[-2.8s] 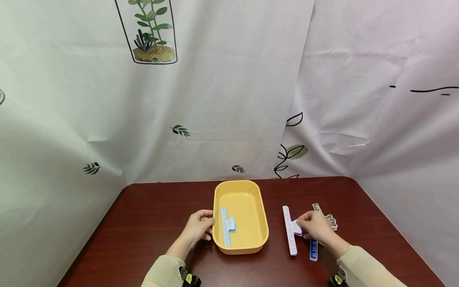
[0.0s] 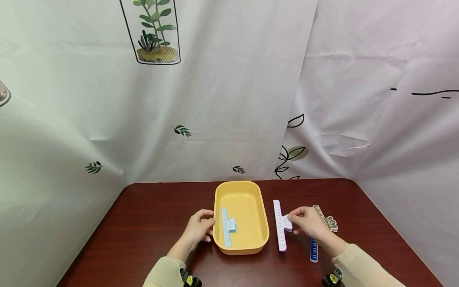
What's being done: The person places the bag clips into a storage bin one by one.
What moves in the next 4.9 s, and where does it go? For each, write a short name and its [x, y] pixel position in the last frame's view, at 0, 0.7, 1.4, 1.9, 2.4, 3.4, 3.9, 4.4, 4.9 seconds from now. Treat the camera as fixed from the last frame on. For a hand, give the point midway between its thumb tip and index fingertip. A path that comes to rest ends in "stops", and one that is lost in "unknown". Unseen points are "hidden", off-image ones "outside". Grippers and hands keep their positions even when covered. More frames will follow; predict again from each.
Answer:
lavender bag clip: [282, 225] [276, 223] [272, 222] [269, 221] [263, 220] [257, 217] [253, 217] [250, 218] [247, 220]
right hand: [287, 221] [280, 219] [276, 218] [272, 216] [266, 215] [260, 212] [257, 213] [253, 212] [250, 214]

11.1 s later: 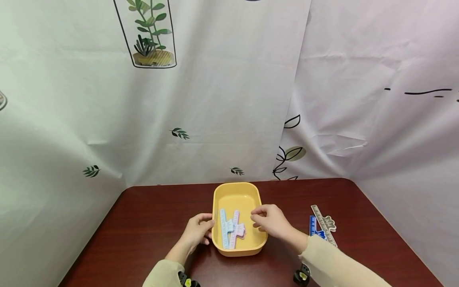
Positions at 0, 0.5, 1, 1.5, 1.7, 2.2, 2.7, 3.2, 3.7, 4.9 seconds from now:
right hand: [249, 219] [255, 218] [259, 219] [267, 221] [270, 221] [276, 223] [283, 225] [289, 227] [295, 229] [313, 234]

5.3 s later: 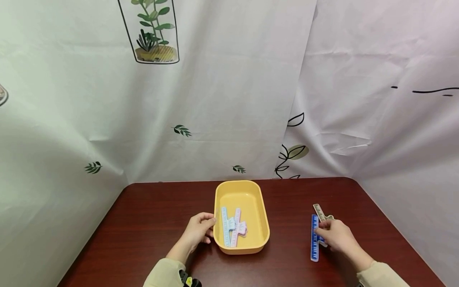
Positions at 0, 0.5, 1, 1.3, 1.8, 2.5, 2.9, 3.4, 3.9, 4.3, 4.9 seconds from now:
dark blue bag clip: [316, 238] [316, 237] [319, 238] [318, 238] [317, 239] [313, 237] [310, 235] [308, 235] [302, 234] [296, 234] [290, 232]
right hand: [317, 233] [322, 234] [324, 240] [324, 239] [320, 235] [315, 235] [313, 232] [309, 230] [305, 228] [302, 227] [296, 225]

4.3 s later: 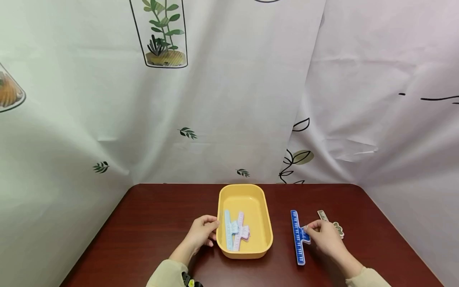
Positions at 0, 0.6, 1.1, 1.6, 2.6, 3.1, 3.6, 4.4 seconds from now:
dark blue bag clip: [300, 237] [294, 235] [290, 233] [286, 231] [275, 229] [268, 226] [265, 223] [261, 222]
right hand: [305, 233] [300, 230] [295, 228] [290, 226] [278, 224] [273, 221] [270, 218] [265, 218]

